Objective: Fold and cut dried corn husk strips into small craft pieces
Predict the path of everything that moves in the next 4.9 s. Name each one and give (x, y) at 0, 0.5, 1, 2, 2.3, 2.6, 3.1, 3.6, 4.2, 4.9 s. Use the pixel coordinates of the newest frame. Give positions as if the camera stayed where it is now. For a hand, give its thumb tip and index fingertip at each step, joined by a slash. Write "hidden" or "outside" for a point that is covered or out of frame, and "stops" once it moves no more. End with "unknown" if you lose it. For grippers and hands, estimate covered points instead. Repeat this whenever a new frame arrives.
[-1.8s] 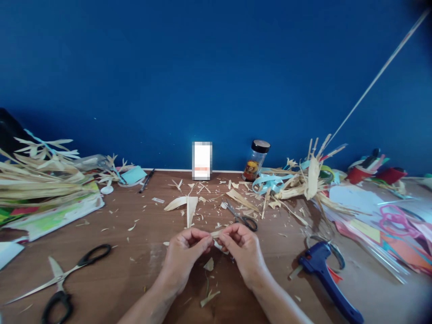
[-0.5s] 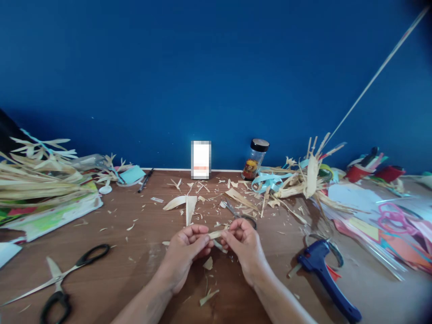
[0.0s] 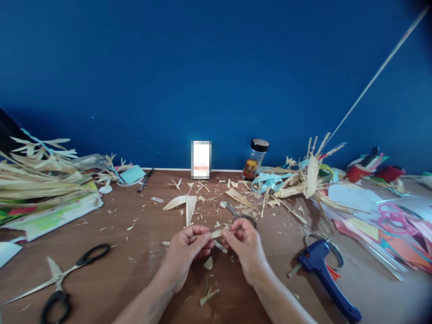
left hand: (209, 233)/(208, 233) (211, 236)/(207, 230) (209, 234)/(205, 226) (208, 233)/(205, 225) (208, 235)/(208, 234) (209, 236)/(209, 234) (212, 238)/(211, 224) (213, 238)/(213, 245) stops
right hand: (224, 230)/(233, 230) (226, 228)/(233, 230) (226, 227)/(229, 226) (224, 228)/(231, 223) (225, 228)/(234, 225) (225, 229)/(234, 226) (224, 230)/(233, 226) (225, 229)/(230, 226) (220, 233)/(220, 242) (215, 239)/(217, 240)

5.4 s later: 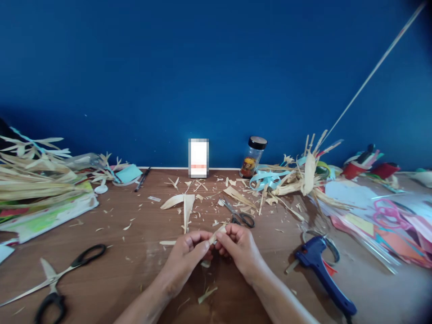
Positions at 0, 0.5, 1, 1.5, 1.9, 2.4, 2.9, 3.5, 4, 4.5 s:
small corn husk strip: (217, 235) (217, 234) (216, 233) (210, 232) (209, 232) (209, 230) (198, 224) (198, 220) (195, 218) (187, 217)
small black-handled scissors: (238, 215) (238, 215) (238, 215) (238, 215) (238, 215) (238, 215) (238, 215) (235, 216) (220, 235) (201, 252)
left hand: (215, 241)/(219, 245) (214, 240)/(219, 244) (215, 240)/(215, 240) (207, 233)/(206, 235) (210, 234)/(209, 237) (212, 236)/(211, 241) (201, 227)/(197, 231) (202, 227)/(198, 223) (198, 225)/(195, 223) (193, 223)/(190, 225)
right hand: (217, 232)/(219, 242) (217, 231)/(219, 242) (220, 228)/(222, 238) (216, 232)/(219, 241) (214, 234)/(217, 244) (212, 235)/(213, 246) (229, 230)/(226, 228) (245, 226)/(242, 224) (221, 237)/(217, 221) (202, 265)/(201, 252)

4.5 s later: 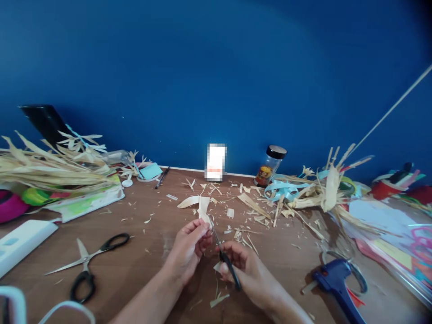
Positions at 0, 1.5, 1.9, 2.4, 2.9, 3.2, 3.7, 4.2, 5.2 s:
small corn husk strip: (205, 219) (206, 218) (206, 219) (206, 219) (209, 221) (211, 222) (211, 222) (212, 223) (227, 238)
small black-handled scissors: (223, 255) (223, 251) (224, 251) (227, 251) (246, 238) (254, 232) (248, 231) (254, 227) (256, 227)
left hand: (210, 225)/(207, 226) (212, 227)/(209, 226) (213, 227)/(209, 227) (211, 226)/(208, 226) (214, 228)/(211, 230) (215, 229)/(212, 231) (217, 230)/(213, 232) (217, 230)/(213, 231) (229, 249)/(223, 249)
right hand: (219, 268)/(217, 255) (218, 264)/(218, 252) (218, 263)/(218, 253) (223, 259)/(224, 245) unknown

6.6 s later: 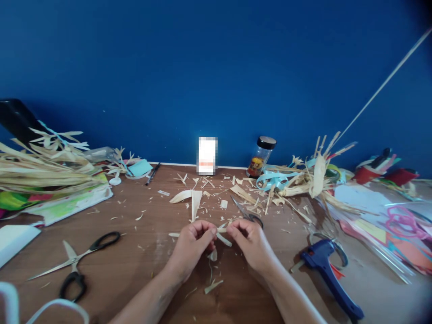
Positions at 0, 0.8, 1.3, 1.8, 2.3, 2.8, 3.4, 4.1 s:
small corn husk strip: (221, 229) (218, 230) (215, 240) (217, 247) (219, 256) (216, 244) (206, 224) (194, 234)
left hand: (216, 228)/(216, 234) (217, 225)/(214, 231) (210, 236)/(208, 242) (216, 248)/(217, 255) (223, 257)/(219, 262) (222, 249)/(217, 250) (205, 219)/(201, 223) (193, 230)/(191, 233)
right hand: (229, 226)/(229, 237) (227, 229)/(224, 215) (223, 239)/(220, 245) (220, 250)/(225, 260) (224, 258)/(226, 269) (222, 253)/(220, 257) (255, 227)/(249, 227) (257, 226)/(252, 225)

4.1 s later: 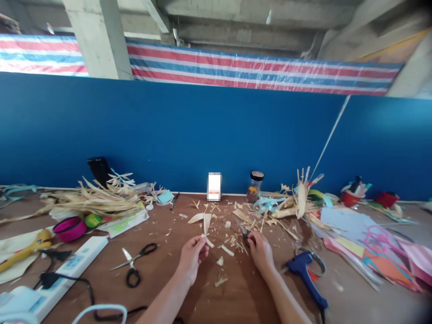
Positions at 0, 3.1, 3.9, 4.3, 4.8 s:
small corn husk strip: (208, 241) (214, 264) (207, 228) (208, 223) (218, 225)
small black-handled scissors: (245, 235) (242, 237) (234, 224) (231, 229) (234, 224)
left hand: (207, 238)/(206, 242) (214, 261)/(214, 263) (206, 228)/(207, 230) (210, 227)/(207, 222) (219, 228)/(217, 229)
right hand: (252, 240)/(249, 239) (244, 293)/(235, 290) (234, 230)/(232, 223) (229, 238)/(227, 228) (232, 233)/(231, 222)

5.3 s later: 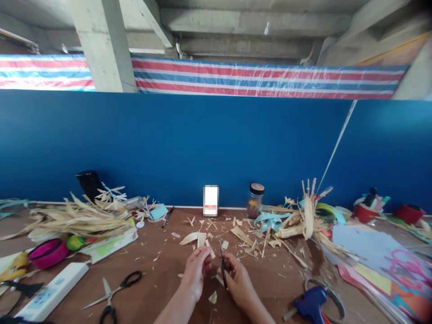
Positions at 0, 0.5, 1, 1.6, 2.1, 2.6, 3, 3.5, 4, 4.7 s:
small corn husk strip: (210, 249) (212, 254) (214, 255) (214, 255) (214, 254) (214, 254) (214, 253) (220, 267) (216, 272) (216, 262)
left hand: (211, 247)/(209, 250) (213, 248)/(211, 250) (214, 248)/(213, 253) (214, 246)/(212, 252) (214, 246)/(213, 251) (215, 246)/(213, 252) (214, 245)/(212, 251) (224, 269)/(220, 271) (217, 258)/(216, 260) (219, 259)/(218, 265)
right hand: (221, 269)/(219, 257) (217, 281)/(213, 268) (217, 275)/(214, 269) (216, 275)/(212, 269) (216, 275)/(213, 268) (216, 273)/(213, 268) (216, 273)/(213, 268) (222, 269)/(226, 253) (221, 272)/(225, 260) (220, 271)/(225, 259)

